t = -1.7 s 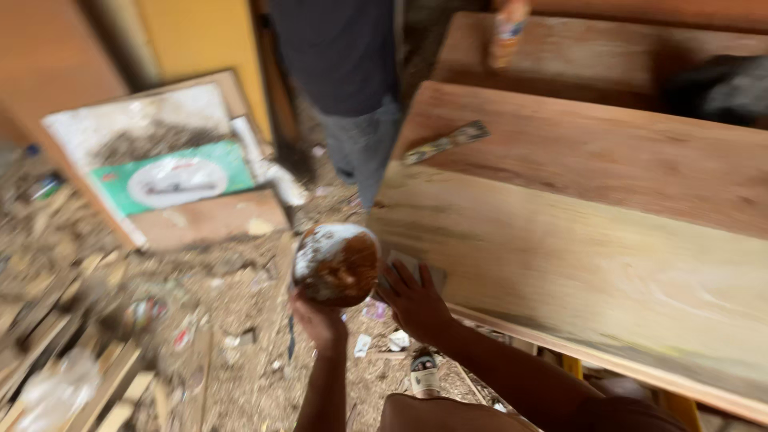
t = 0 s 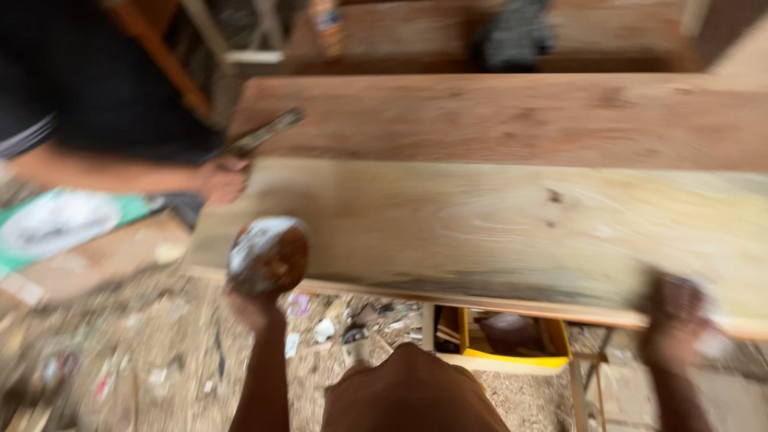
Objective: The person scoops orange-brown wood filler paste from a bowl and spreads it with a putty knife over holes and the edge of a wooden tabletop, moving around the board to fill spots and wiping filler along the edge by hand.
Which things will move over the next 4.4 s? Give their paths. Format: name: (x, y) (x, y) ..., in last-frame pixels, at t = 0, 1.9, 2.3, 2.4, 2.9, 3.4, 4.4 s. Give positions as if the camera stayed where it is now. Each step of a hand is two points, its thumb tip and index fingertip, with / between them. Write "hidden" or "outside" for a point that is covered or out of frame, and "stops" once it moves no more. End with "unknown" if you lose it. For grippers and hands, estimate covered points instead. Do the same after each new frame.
bowl of orange-brown wood filler: (269, 256) (303, 269) (300, 264) (300, 263) (290, 280) (304, 278) (268, 306)
piece of sandpaper with blue print: (694, 310) hidden hidden hidden (430, 286) (470, 292) (388, 272)
left hand: (251, 275)/(236, 259) (261, 302)/(264, 284) (258, 292)/(262, 272) (258, 290)/(263, 270) (242, 304)/(253, 284) (255, 304)/(264, 285) (215, 328)/(231, 303)

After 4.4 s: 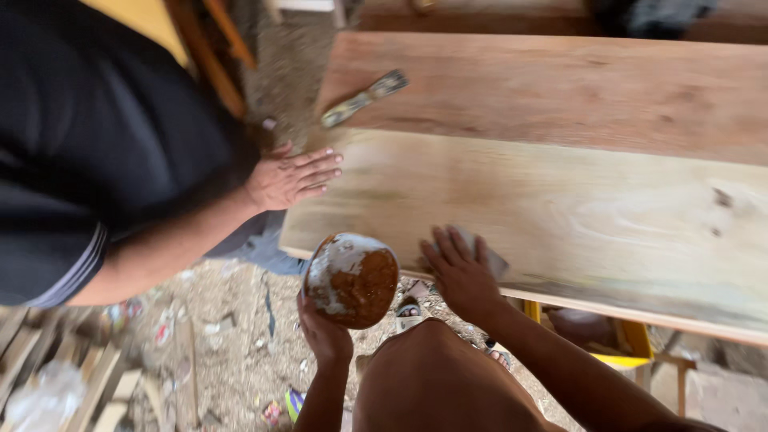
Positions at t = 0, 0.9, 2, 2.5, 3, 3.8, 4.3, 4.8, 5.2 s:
bowl of orange-brown wood filler: (352, 281) (384, 260) (398, 246) (403, 250) (407, 248) (404, 243) (417, 215) (415, 220) (430, 223)
piece of sandpaper with blue print: (478, 254) (567, 257) (615, 260) (581, 239) (574, 241) stops
left hand: (303, 300)/(313, 274) (309, 193)/(346, 191) (330, 229)/(345, 212) (358, 261)/(368, 242) (358, 256)/(370, 238) (358, 252)/(369, 235) (381, 226)/(388, 207) (325, 209)/(326, 200) (360, 183)/(374, 186)
right hand: (437, 277)/(429, 243) (516, 241)/(521, 212) (559, 258)/(559, 221) (527, 244)/(532, 210) (525, 242)/(535, 208) (517, 244)/(531, 205) (759, 175)/outside outside outside

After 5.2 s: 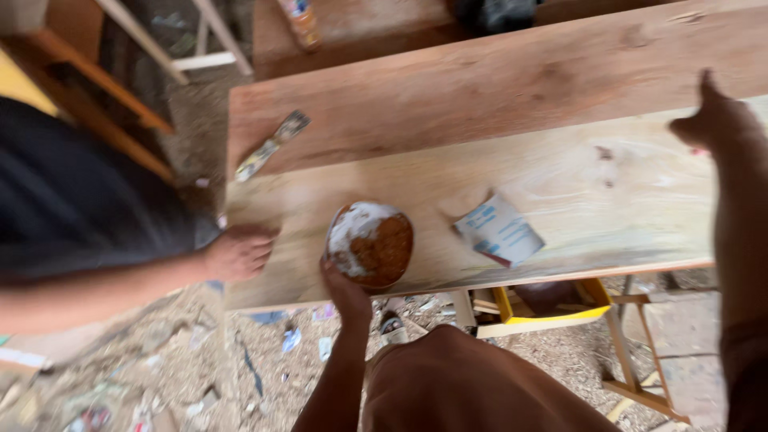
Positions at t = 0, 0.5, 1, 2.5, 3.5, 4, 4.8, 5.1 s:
bowl of orange-brown wood filler: (370, 245) (376, 244) (362, 241) (373, 234) (361, 280) (413, 257) (614, 233) (638, 231)
piece of sandpaper with blue print: (498, 232) (498, 232) (483, 223) (484, 236) stops
worn putty knife: (271, 145) (271, 145) (271, 145) (271, 145) (314, 143) (520, 179) (718, 245) (744, 234)
left hand: (293, 225)/(306, 225) (327, 266)/(333, 249) (322, 256)/(332, 237) (329, 252)/(334, 235) (315, 295)/(323, 275) (362, 256)/(375, 238) (554, 234)/(558, 225) (587, 243)/(591, 234)
right hand: (662, 126)/(704, 58) (534, 245)/(551, 199) (467, 268)/(477, 220) (440, 270)/(425, 234) (289, 151)/(301, 140) (523, 193)/(532, 158) (684, 247)/(678, 239) (717, 229)/(701, 224)

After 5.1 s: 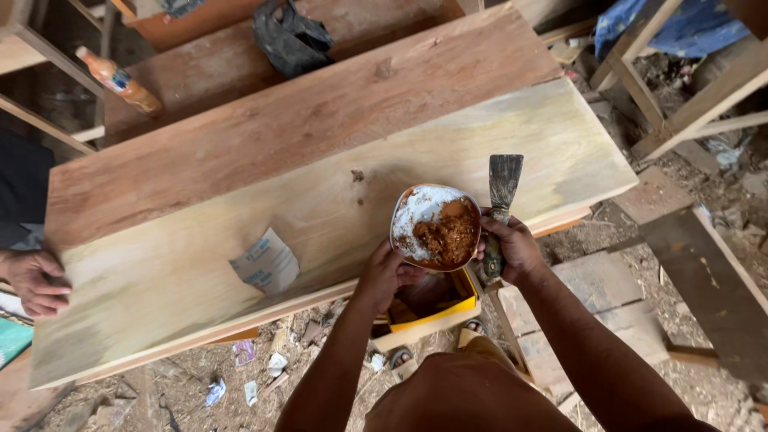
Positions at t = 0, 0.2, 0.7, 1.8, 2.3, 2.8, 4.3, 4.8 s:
bowl of orange-brown wood filler: (436, 228) (444, 204) (455, 173) (476, 166) (480, 167) (480, 167) (421, 160) (430, 158)
worn putty knife: (499, 216) (516, 194) (549, 161) (549, 135) (529, 123) (511, 133) (573, 131) (567, 127)
left hand: (401, 247)/(409, 238) (414, 230)/(420, 219) (434, 200)/(418, 188) (504, 203)/(432, 174) (514, 203)/(441, 172) (513, 203)/(441, 172) (451, 191)/(384, 171) (462, 191)/(393, 171)
right hand: (485, 215)/(479, 213) (525, 183)/(496, 194) (557, 181)/(534, 162) (532, 160)/(532, 162) (516, 160)/(513, 153) (527, 178)/(517, 169) (555, 128)/(555, 112) (552, 120)/(554, 112)

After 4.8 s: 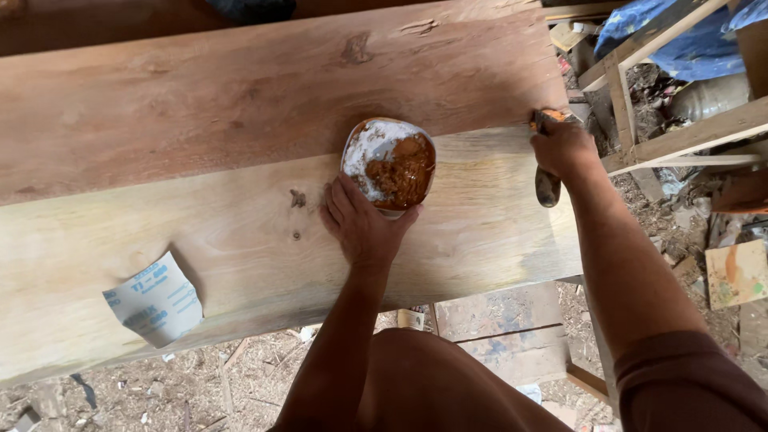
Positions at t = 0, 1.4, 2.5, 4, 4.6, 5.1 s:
bowl of orange-brown wood filler: (389, 166) (389, 165) (391, 165) (366, 172) (358, 179) (370, 175)
worn putty knife: (548, 156) (578, 165) (583, 132) (604, 129) (584, 104) (590, 181)
left hand: (418, 211)/(341, 174) (419, 209)/(341, 175) (429, 212)/(352, 178) (362, 229)/(294, 186) (357, 238)/(283, 198) (371, 235)/(297, 192)
right hand: (534, 140)/(539, 128) (559, 143)/(564, 127) (553, 123)/(568, 134) (579, 144)/(572, 134) (562, 114)/(553, 117) (586, 157)/(565, 148)

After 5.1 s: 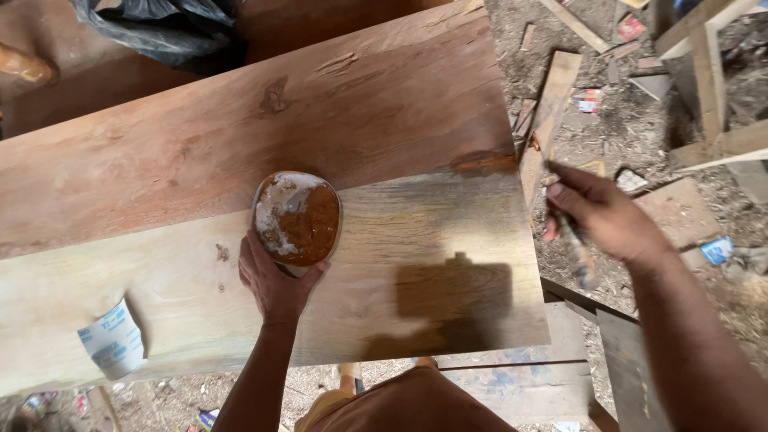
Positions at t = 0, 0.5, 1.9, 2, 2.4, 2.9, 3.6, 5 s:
worn putty knife: (562, 212) (579, 271) outside outside outside outside (519, 70) (448, 92)
left hand: (328, 265)/(248, 231) (344, 241)/(266, 209) (482, 260)/(455, 225) (481, 264)/(458, 227) (476, 244)/(456, 213) (480, 261)/(442, 234) (495, 252)/(446, 259) (454, 218)/(459, 218)
right hand: (552, 186)/(536, 170) (609, 244)/(568, 255) outside outside outside outside (505, 76)/(479, 92) (450, 119)/(427, 145)

